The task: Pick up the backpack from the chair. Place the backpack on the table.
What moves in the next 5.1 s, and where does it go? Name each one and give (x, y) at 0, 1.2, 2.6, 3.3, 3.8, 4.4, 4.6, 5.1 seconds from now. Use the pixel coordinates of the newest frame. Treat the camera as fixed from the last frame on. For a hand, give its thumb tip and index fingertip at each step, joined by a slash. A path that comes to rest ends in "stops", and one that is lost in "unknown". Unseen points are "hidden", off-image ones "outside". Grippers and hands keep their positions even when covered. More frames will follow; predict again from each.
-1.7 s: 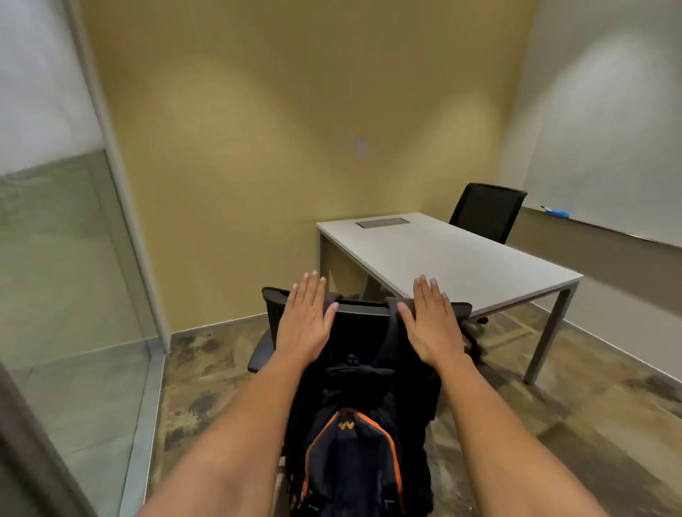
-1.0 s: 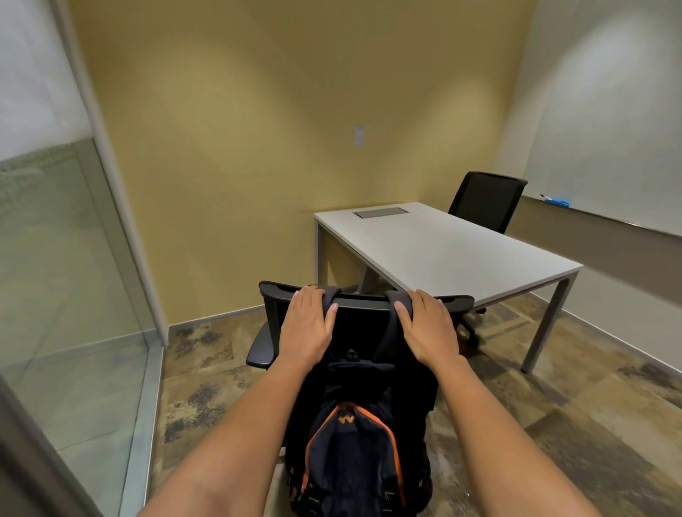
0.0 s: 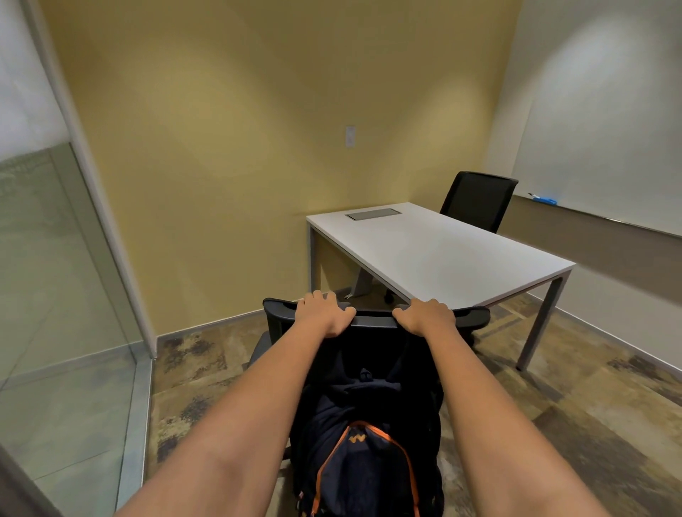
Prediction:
black backpack with orange zipper: (364, 458) (388, 448) (334, 449) (288, 454) (214, 458) (136, 347) (137, 293) (162, 235)
left hand: (349, 305)/(328, 298) (331, 303)/(325, 307) (295, 294)/(278, 291) (230, 329)/(220, 335) (207, 285)/(189, 287) (112, 202)/(127, 228) (122, 213)/(123, 235) (137, 161)/(135, 168)
right hand: (398, 306)/(415, 303) (473, 301)/(459, 288) (461, 346)/(475, 344) (374, 353)/(377, 348) (192, 333)/(208, 327) (111, 186)/(126, 192) (102, 130)/(116, 133) (213, 136)/(230, 144)

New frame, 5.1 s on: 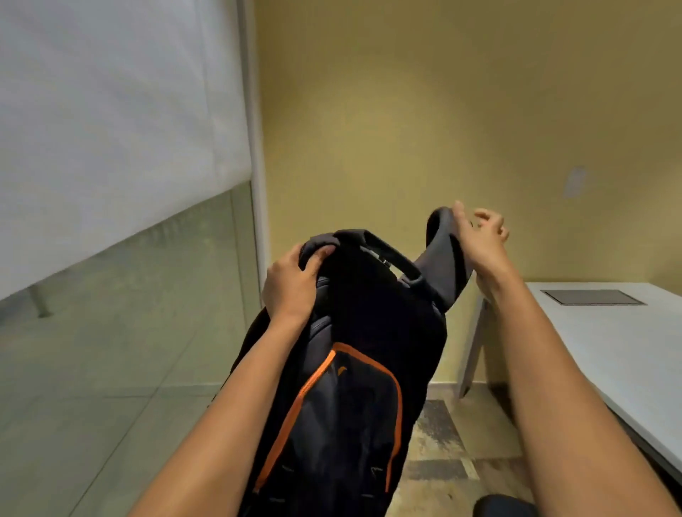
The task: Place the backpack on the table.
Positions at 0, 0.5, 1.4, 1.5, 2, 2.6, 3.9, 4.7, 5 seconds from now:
black backpack with orange zipper: (343, 400) (345, 317) (434, 257) (445, 252) (489, 232) (532, 225) (536, 241) (531, 244) (531, 245)
left hand: (327, 241)/(318, 247) (328, 203)/(324, 215) (414, 193)/(409, 197) (428, 186)/(423, 192) (473, 173)/(470, 179) (517, 170)/(513, 177) (522, 198)/(511, 196) (525, 216)/(526, 205) (525, 217)/(524, 206)
right hand: (454, 200)/(469, 211) (399, 257)/(398, 260) (487, 196)/(490, 202) (502, 195)/(506, 203) (544, 179)/(551, 185) (587, 174)/(594, 180) (573, 200)/(578, 204) (548, 223)/(563, 217) (551, 228)/(569, 218)

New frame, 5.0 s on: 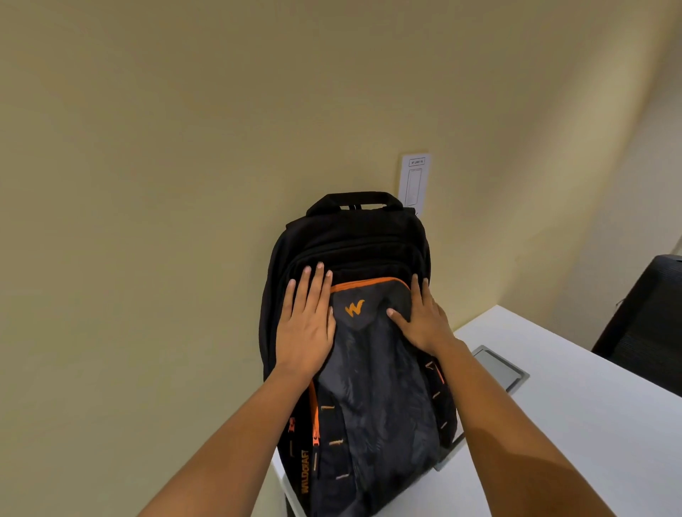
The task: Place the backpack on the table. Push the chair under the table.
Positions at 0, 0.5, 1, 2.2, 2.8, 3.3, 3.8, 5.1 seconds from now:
left hand: (326, 306)/(321, 272) (330, 319)/(322, 280) (309, 373)/(305, 328) outside unknown
right hand: (388, 308)/(416, 274) (402, 337)/(435, 306) (392, 389)/(431, 357) outside unknown

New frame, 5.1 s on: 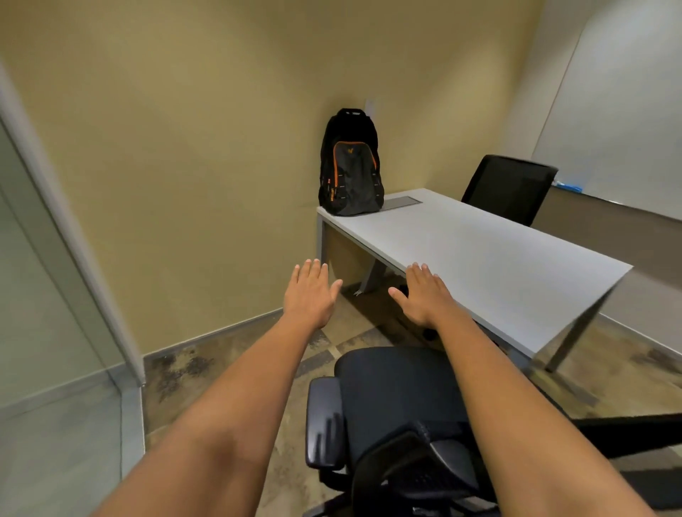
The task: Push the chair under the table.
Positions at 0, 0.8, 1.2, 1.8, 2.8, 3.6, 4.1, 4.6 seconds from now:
black wheeled office chair: (432, 448) (432, 448) (432, 448) (439, 443) (436, 455) (432, 506) (426, 483) (381, 431)
left hand: (337, 278)/(322, 260) (489, 340)/(442, 319) (544, 404)/(496, 400) (547, 430)/(510, 432) (525, 449)/(488, 458) outside (574, 474)/(536, 497) (456, 376)/(417, 389)
right hand: (391, 287)/(410, 262) (562, 349)/(554, 313) (614, 400)/(583, 374) (644, 425)/(645, 456) (641, 456)/(603, 463) outside/(628, 511) (626, 447)/(646, 497) (518, 365)/(507, 377)

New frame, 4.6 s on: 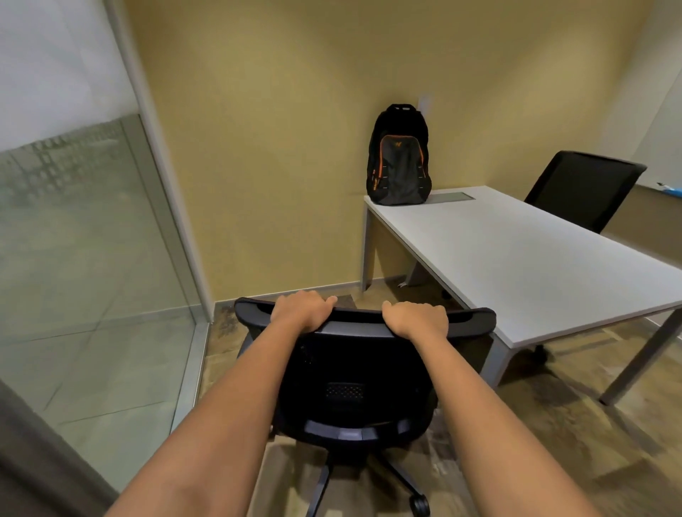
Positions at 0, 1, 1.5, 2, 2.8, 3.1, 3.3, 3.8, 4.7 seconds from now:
black wheeled office chair: (357, 384) (341, 316) (351, 288) (356, 270) (330, 270) (324, 275) (326, 276) (350, 270) (387, 259)
left hand: (334, 294)/(318, 306) (322, 233)/(310, 247) (336, 211)/(326, 223) (347, 196)/(339, 210) (325, 192)/(320, 207) (322, 196)/(316, 210) (324, 194)/(322, 207) (348, 193)/(345, 203) (390, 187)/(388, 198)
right hand: (389, 298)/(399, 316) (361, 239)/(372, 260) (372, 218)/(381, 233) (376, 206)/(380, 221) (345, 208)/(340, 223) (338, 214)/(327, 221) (337, 214)/(326, 221) (362, 210)/(353, 218) (401, 203)/(391, 208)

